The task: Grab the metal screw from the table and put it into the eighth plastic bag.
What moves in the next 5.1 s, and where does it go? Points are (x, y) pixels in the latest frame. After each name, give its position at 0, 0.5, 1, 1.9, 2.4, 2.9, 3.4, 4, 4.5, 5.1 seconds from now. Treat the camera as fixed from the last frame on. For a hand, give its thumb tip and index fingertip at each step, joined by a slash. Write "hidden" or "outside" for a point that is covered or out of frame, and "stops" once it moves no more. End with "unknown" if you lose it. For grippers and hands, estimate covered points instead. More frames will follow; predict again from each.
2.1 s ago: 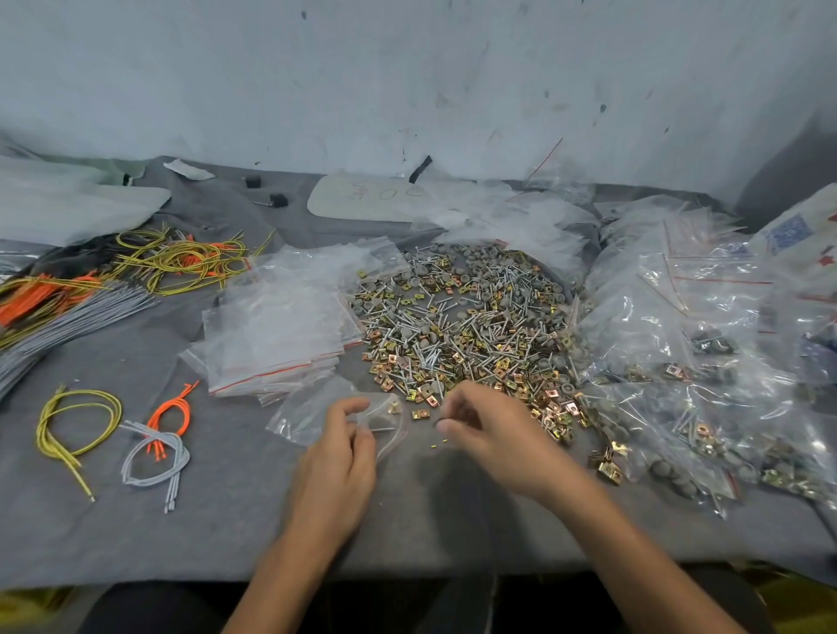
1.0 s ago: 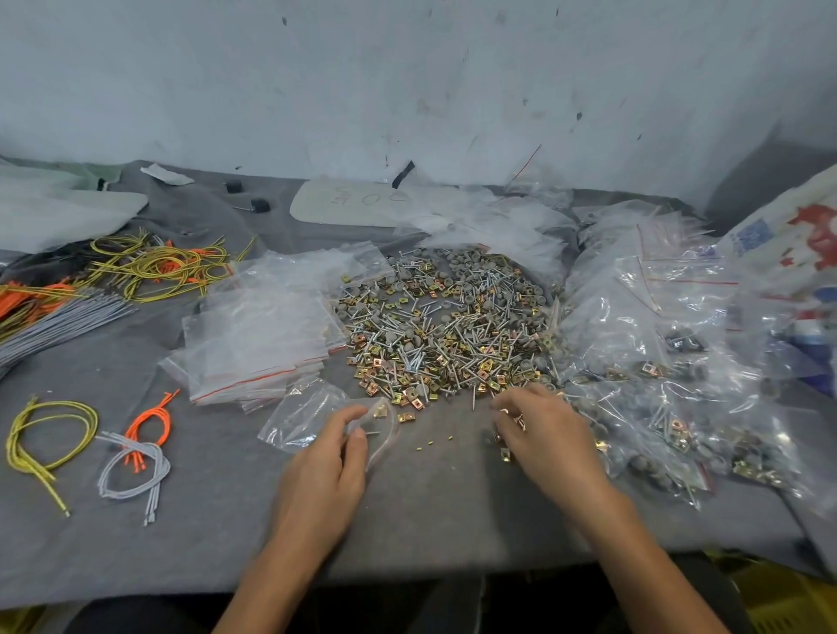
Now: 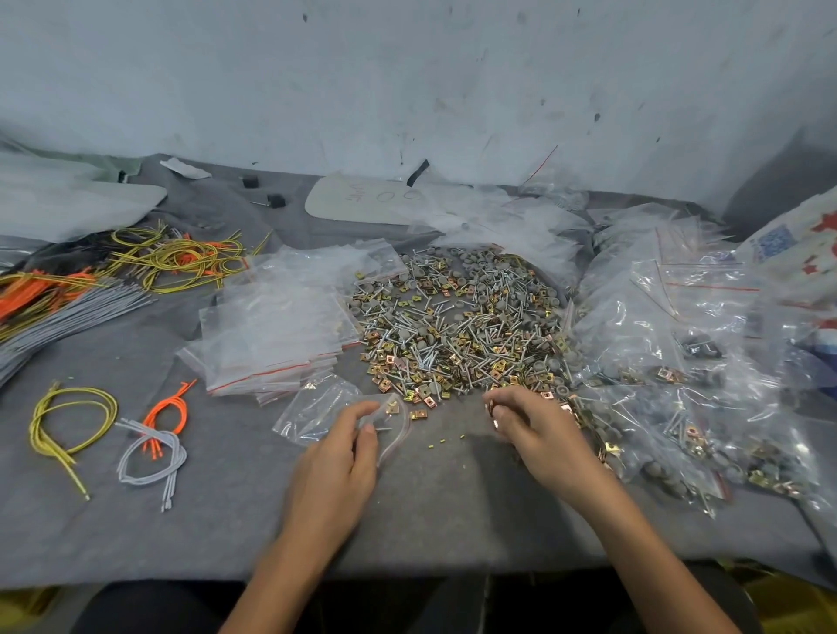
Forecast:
small brass square clip: (492, 409) (467, 422) (463, 423) hidden hidden hidden hidden hidden hidden hidden
right hand: (496, 411)/(480, 404) (474, 425)/(452, 404) (468, 429)/(454, 416) (416, 407)/(407, 406) (445, 390)/(437, 395) (421, 421)/(413, 414) (501, 416)/(505, 422) (422, 420)/(423, 428) (382, 433)/(376, 421) (510, 410)/(502, 409)

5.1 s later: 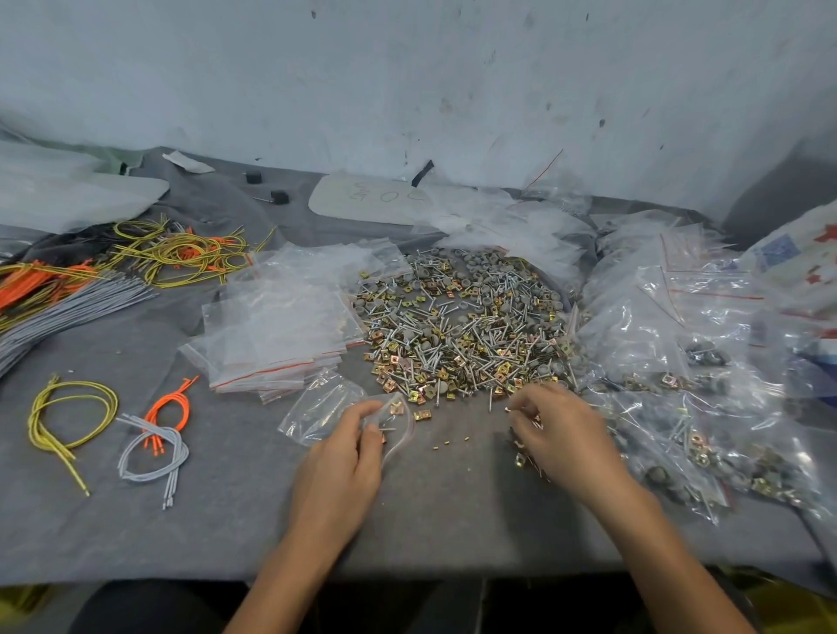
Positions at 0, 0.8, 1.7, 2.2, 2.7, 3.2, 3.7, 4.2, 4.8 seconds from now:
small clear zip bag: (337, 410) (337, 410) (338, 409) (338, 409) (336, 411) (337, 410) (337, 405) (352, 367) (348, 376)
left hand: (375, 423)/(383, 402) (372, 425)/(379, 402) (371, 426)/(381, 403) (372, 425)/(382, 404) (369, 423)/(384, 405) (369, 423)/(383, 405) (370, 405)/(386, 387) (383, 354)/(388, 329) (380, 366)/(388, 344)
right hand: (515, 413)/(507, 411) (396, 421)/(391, 418) (544, 445)/(534, 439) (433, 433)/(433, 434) (457, 374)/(453, 376) (445, 348)/(425, 354) (439, 334)/(434, 336) (413, 366)/(405, 357) (460, 357)/(450, 351)

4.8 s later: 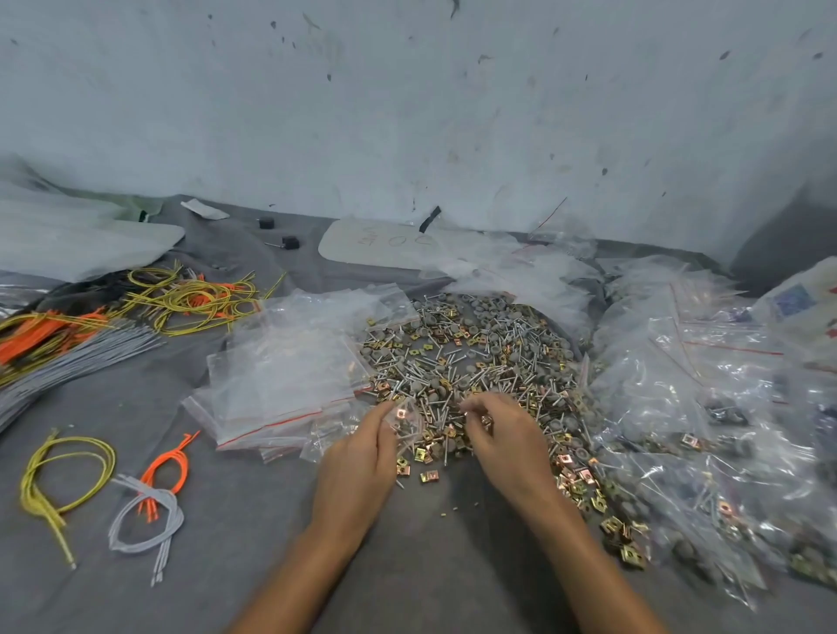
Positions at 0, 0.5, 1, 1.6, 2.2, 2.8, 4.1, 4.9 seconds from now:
right hand: (469, 413)/(458, 406) (451, 396)/(439, 396) (450, 400)/(441, 401) (426, 414)/(428, 414) (461, 398)/(459, 406) (447, 413)/(459, 430) (419, 430)/(418, 430) (447, 416)/(442, 402)

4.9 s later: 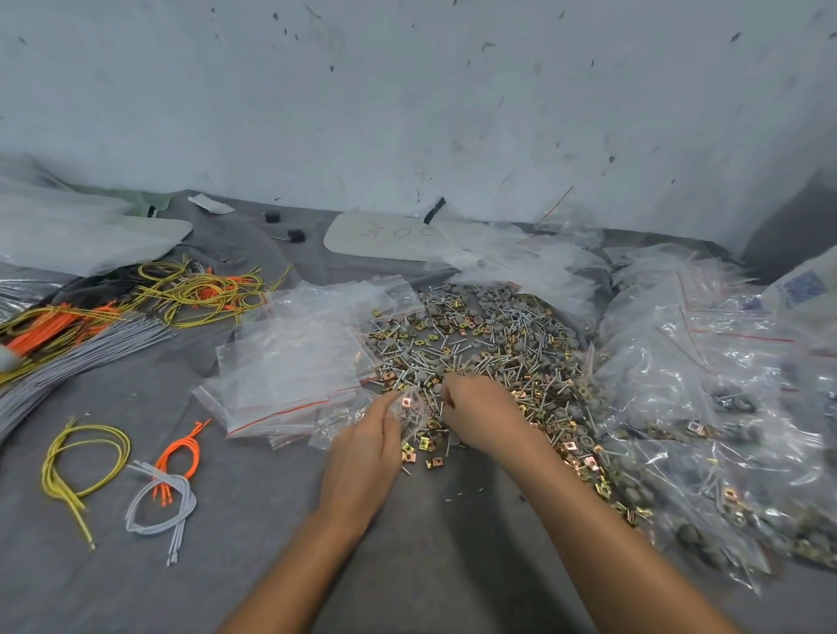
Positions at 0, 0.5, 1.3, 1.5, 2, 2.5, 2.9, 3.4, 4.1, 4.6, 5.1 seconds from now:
right hand: (451, 404)/(447, 391) (458, 394)/(444, 381) (455, 394)/(459, 404) (442, 417)/(458, 423) (461, 413)/(472, 423) (415, 400)/(422, 408) (471, 409)/(468, 418) (435, 448)/(452, 438) (457, 457)/(470, 457) (465, 462)/(473, 464) (422, 409)/(424, 408)

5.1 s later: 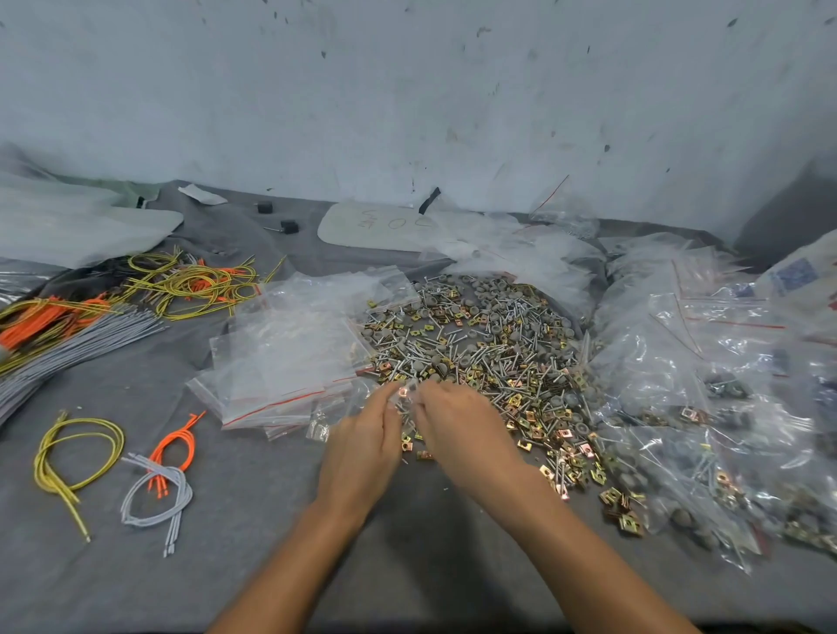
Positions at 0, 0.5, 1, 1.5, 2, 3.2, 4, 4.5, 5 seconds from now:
small clear zip bag: (358, 412) (358, 413) (361, 412) (363, 412) (374, 430) stops
left hand: (392, 404)/(402, 379) (391, 403)/(401, 378) (394, 406)/(401, 377) (390, 399)/(398, 374) (403, 424)/(409, 386) (400, 422)/(411, 385) (401, 423)/(408, 386) (407, 430)/(411, 394) (398, 422)/(407, 388)
right hand: (419, 398)/(421, 398) (497, 447)/(497, 448) (429, 414)/(438, 418) (401, 411)/(379, 400) (451, 361)/(439, 361) (453, 389)/(457, 399) (427, 428)/(409, 400) (433, 472)/(402, 451) (453, 387)/(452, 386)

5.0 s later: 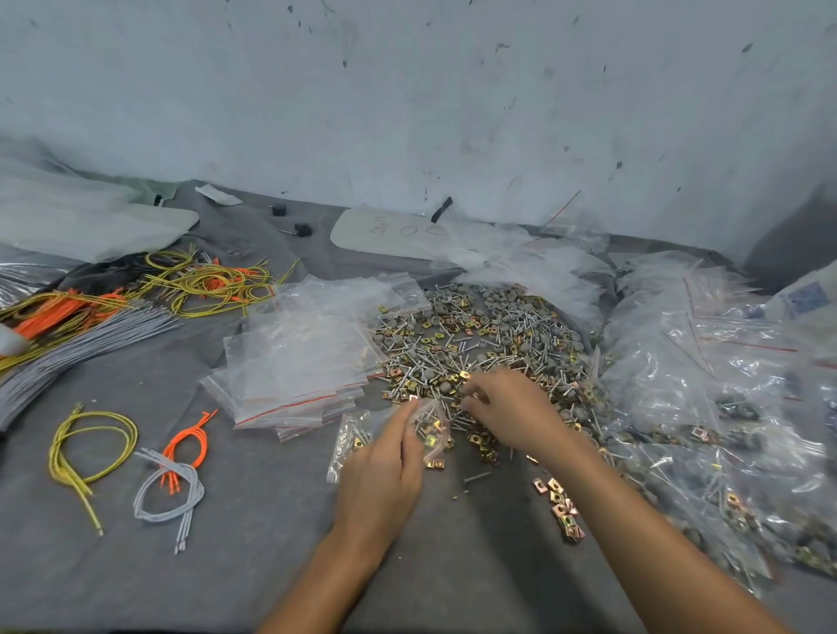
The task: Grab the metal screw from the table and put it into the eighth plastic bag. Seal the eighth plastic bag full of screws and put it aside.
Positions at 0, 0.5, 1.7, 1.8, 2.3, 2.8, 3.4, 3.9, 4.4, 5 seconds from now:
small clear zip bag: (382, 437) (380, 437) (376, 438) (375, 438) (380, 437) (380, 437) (380, 437) (421, 488) (480, 503) (474, 568)
left hand: (411, 428)/(421, 395) (412, 430)/(423, 396) (413, 428)/(419, 395) (413, 428)/(419, 394) (408, 429)/(414, 394) (406, 427)/(414, 395) (412, 429)/(422, 398) (413, 502)/(404, 471) (438, 475)/(437, 449) (452, 501)/(452, 476)
right hand: (464, 396)/(463, 395) (457, 376)/(455, 387) (430, 444)/(430, 441) (430, 444)/(424, 437) (477, 387)/(467, 385) (477, 362)/(484, 376) (433, 418)/(437, 384) (462, 447)/(442, 438) (531, 428)/(522, 412) (476, 483)/(471, 481)

